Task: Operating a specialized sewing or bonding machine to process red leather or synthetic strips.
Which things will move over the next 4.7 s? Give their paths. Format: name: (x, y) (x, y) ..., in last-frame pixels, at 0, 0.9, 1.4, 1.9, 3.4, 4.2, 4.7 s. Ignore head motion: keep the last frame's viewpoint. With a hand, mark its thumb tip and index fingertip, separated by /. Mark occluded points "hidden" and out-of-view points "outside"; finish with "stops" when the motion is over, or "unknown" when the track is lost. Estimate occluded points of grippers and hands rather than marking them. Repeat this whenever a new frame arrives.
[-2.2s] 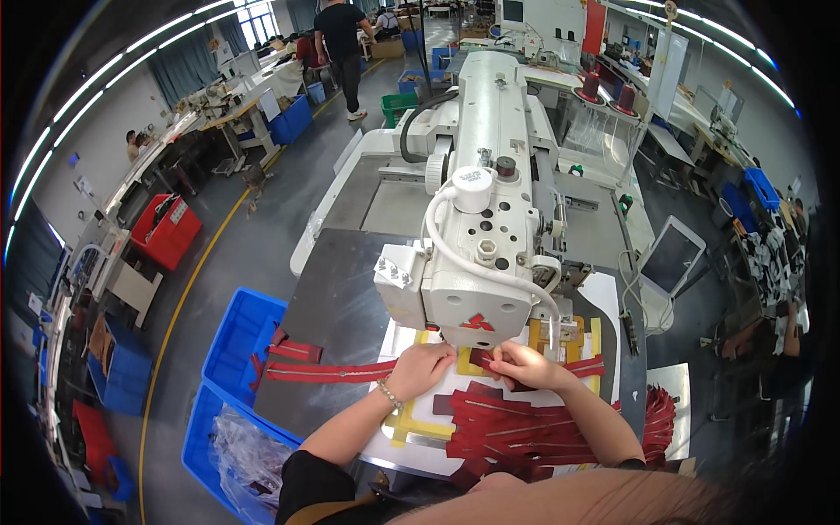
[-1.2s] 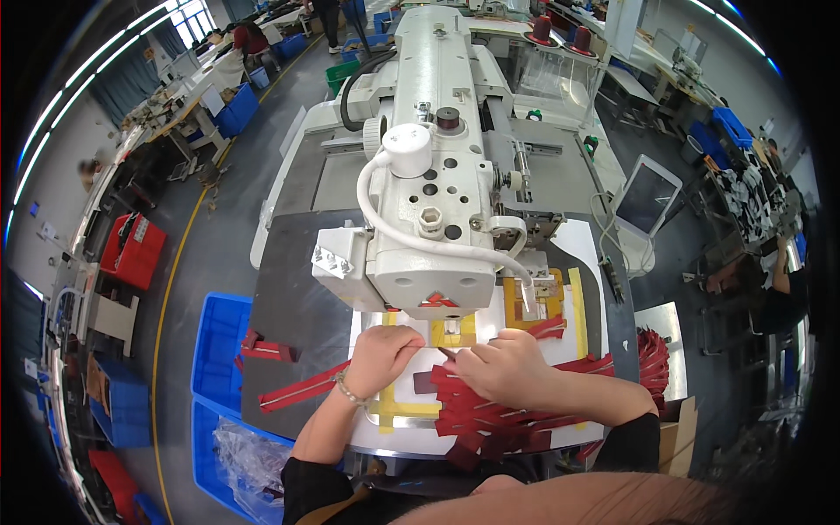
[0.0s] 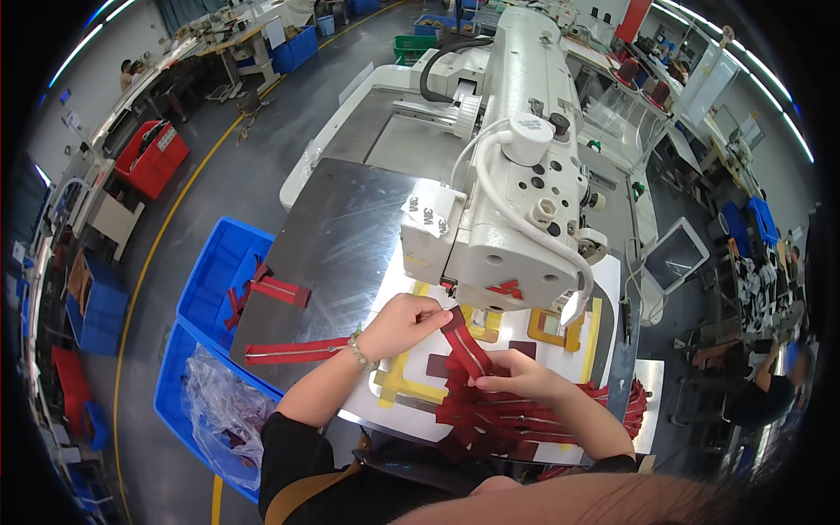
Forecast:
red zipper strip: (472, 357) (373, 355) stops
red zipper strip: (315, 350) (287, 349) (315, 334) stops
left hand: (448, 316)/(425, 329) (380, 280)/(382, 260) (446, 453)/(474, 453) (450, 437)/(477, 429) (480, 422)/(475, 416) (481, 409)/(474, 407) (485, 408)/(469, 411)
right hand: (475, 381)/(464, 372) (476, 438)/(467, 413) (479, 459)/(477, 429) (486, 438)/(499, 401) (486, 431)/(492, 419) (482, 418)/(483, 414) (493, 411)/(490, 412)

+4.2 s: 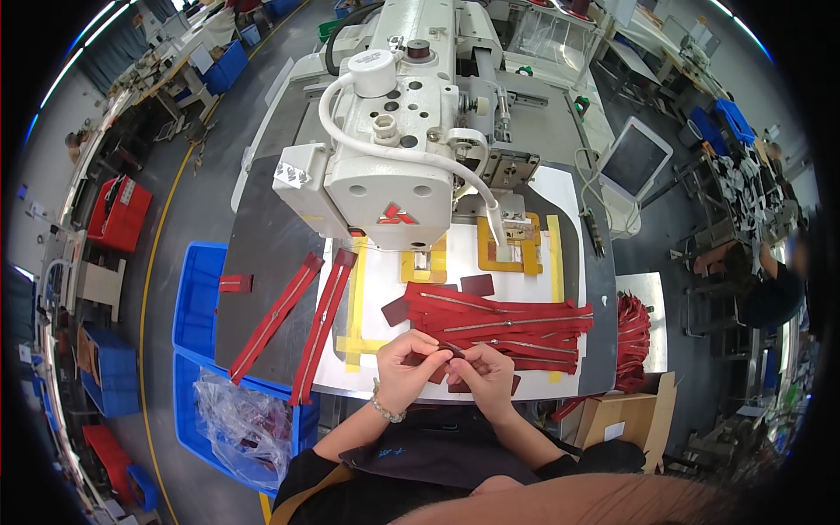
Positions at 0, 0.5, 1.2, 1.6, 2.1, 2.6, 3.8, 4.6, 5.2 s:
dark red leather patch: (450, 349) (455, 347) (450, 348) (447, 346) (443, 342) (436, 339) (425, 260) stops
left hand: (446, 352)/(438, 352) (451, 351)/(438, 358) (450, 355)/(431, 364) (449, 362)/(438, 369) (438, 348)/(430, 351) (433, 341)/(420, 348) (410, 289)/(420, 267) (390, 286)/(405, 275) (407, 304)/(419, 295)
right hand: (452, 362)/(453, 359) (464, 353)/(461, 355) (457, 360)/(456, 361) (454, 354)/(461, 358) (449, 354)/(454, 358) (442, 350)/(448, 353) (432, 267)/(443, 272) (455, 289)/(434, 273) (523, 297)/(517, 288)

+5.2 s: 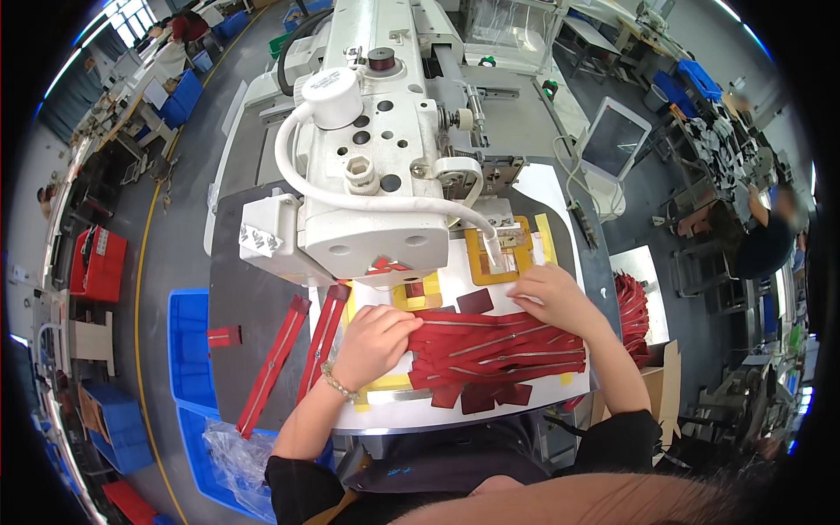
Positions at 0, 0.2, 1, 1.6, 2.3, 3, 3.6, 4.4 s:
red zipper strip: (483, 319) (495, 320) (510, 317) (478, 285) (487, 276) (495, 276) (537, 270) (538, 268)
left hand: (404, 333)/(415, 323) (442, 352)/(446, 338) (444, 337)/(451, 329) (469, 347)/(459, 297) (465, 347)/(465, 310) (451, 354)/(445, 320) (455, 366)/(445, 323) (457, 357)/(447, 324)
right hand: (521, 303)/(514, 296) (558, 322)/(554, 313) (565, 309)/(564, 304) (547, 273)/(547, 268) (468, 271)/(454, 250) (472, 297)/(455, 290) stops

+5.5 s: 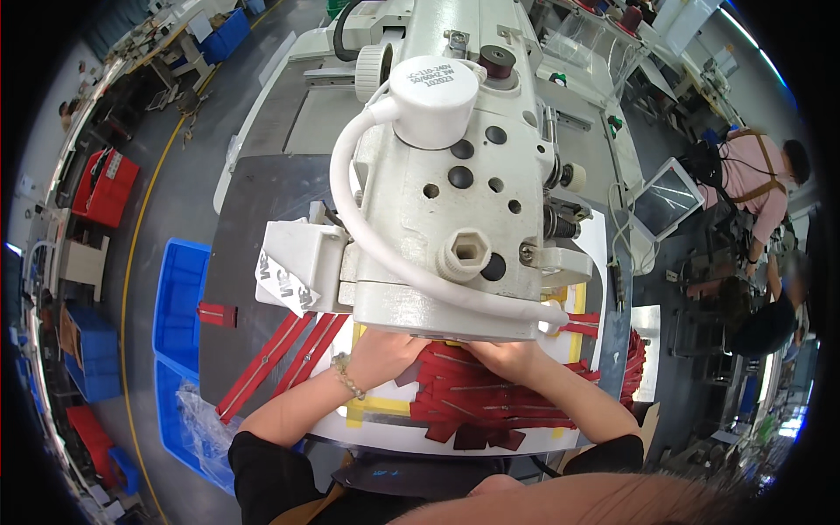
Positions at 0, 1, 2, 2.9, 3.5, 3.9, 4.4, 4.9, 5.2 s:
red zipper strip: (572, 322) (542, 329) (529, 341) (534, 346) (526, 344) (543, 326) stops
left hand: (419, 343)/(428, 329) (415, 342)/(422, 323) (413, 335)/(426, 310) (416, 327)/(435, 305) (404, 319)/(412, 286) (407, 297)/(412, 258) (422, 303)/(424, 261) (410, 330)/(402, 299) (410, 332)/(401, 293)
right hand: (474, 342)/(467, 334) (467, 342)/(464, 330) (450, 337)/(447, 318) (450, 333)/(448, 310) (450, 338)/(451, 321) (456, 325)/(455, 309) (463, 320)/(463, 309) (462, 341)/(458, 332) (460, 338)/(462, 326)

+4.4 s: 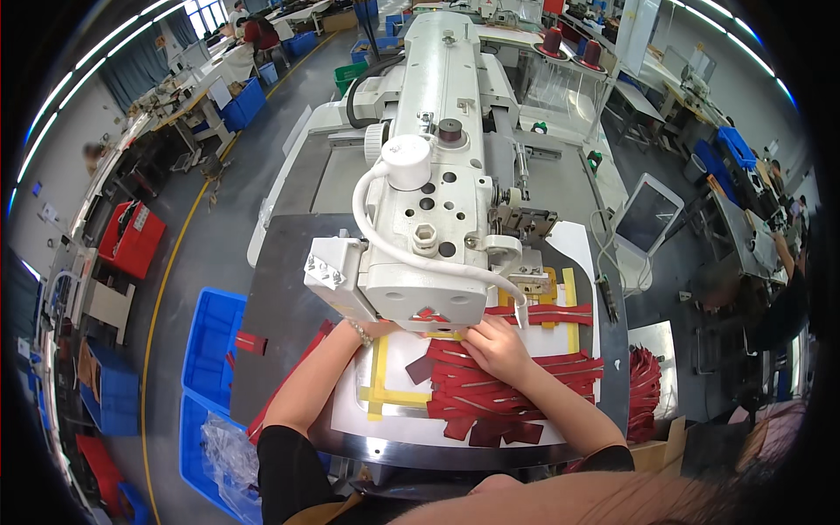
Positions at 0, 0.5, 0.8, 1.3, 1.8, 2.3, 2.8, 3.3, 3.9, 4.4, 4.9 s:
red zipper strip: (522, 314) (522, 314) (522, 314) (509, 325) (503, 333) (505, 335) (497, 337) (528, 347) (487, 395) (436, 403) (442, 394)
dark red leather patch: (439, 339) (439, 339) (439, 339) (439, 339) (442, 342) (443, 341) (443, 340) (482, 340) (440, 394) (424, 372) (420, 360)
left hand: (430, 333)/(431, 298) (422, 359)/(415, 334) (423, 360)/(414, 329) (425, 363)/(415, 330) (412, 340)/(407, 326) (413, 343)/(406, 338) (416, 341)/(407, 341) (407, 346)/(408, 343) (426, 380)/(432, 390) (434, 368)/(413, 378) (432, 356)/(411, 365)
right hand: (467, 344)/(465, 334) (468, 363)/(463, 354) (466, 360)/(466, 348) (457, 361)/(464, 346) (473, 308)/(480, 283) (474, 340)/(483, 332) (468, 338)/(471, 336) (488, 349)/(499, 349) (459, 402)/(465, 412) (446, 383)/(438, 388) (480, 401)/(466, 370)

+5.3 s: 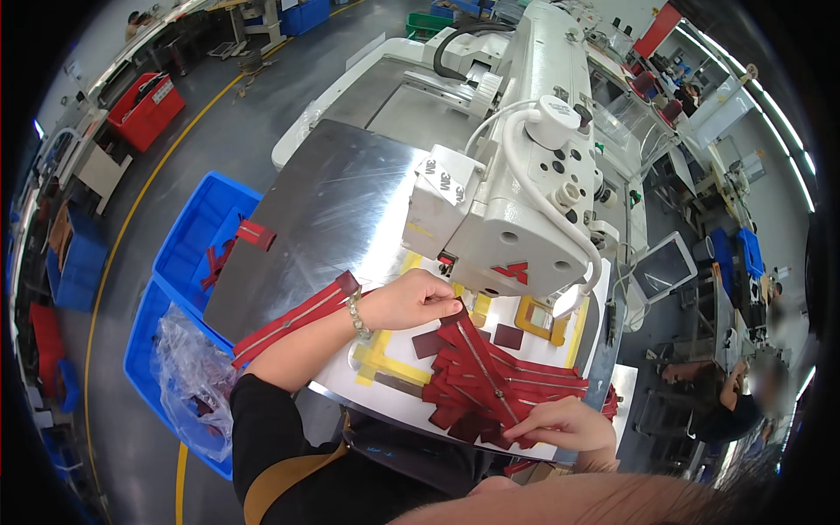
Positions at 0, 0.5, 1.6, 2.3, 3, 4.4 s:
red zipper strip: (484, 371) (361, 349) (316, 333) stops
dark red leather patch: (453, 314) (383, 278) (356, 281) stops
dark red leather patch: hidden hidden (461, 413) (469, 402) (474, 375) (476, 371)
left hand: (459, 308)/(431, 311) (392, 288)/(377, 279) (440, 414)/(460, 410) (459, 418)/(468, 406) (468, 379)/(460, 379) (472, 373)/(458, 376)
right hand: (528, 434)/(507, 425) (354, 460)/(330, 412) (467, 413)/(461, 408) (471, 404)/(469, 403) (471, 388)/(476, 377) (479, 379)/(479, 377)

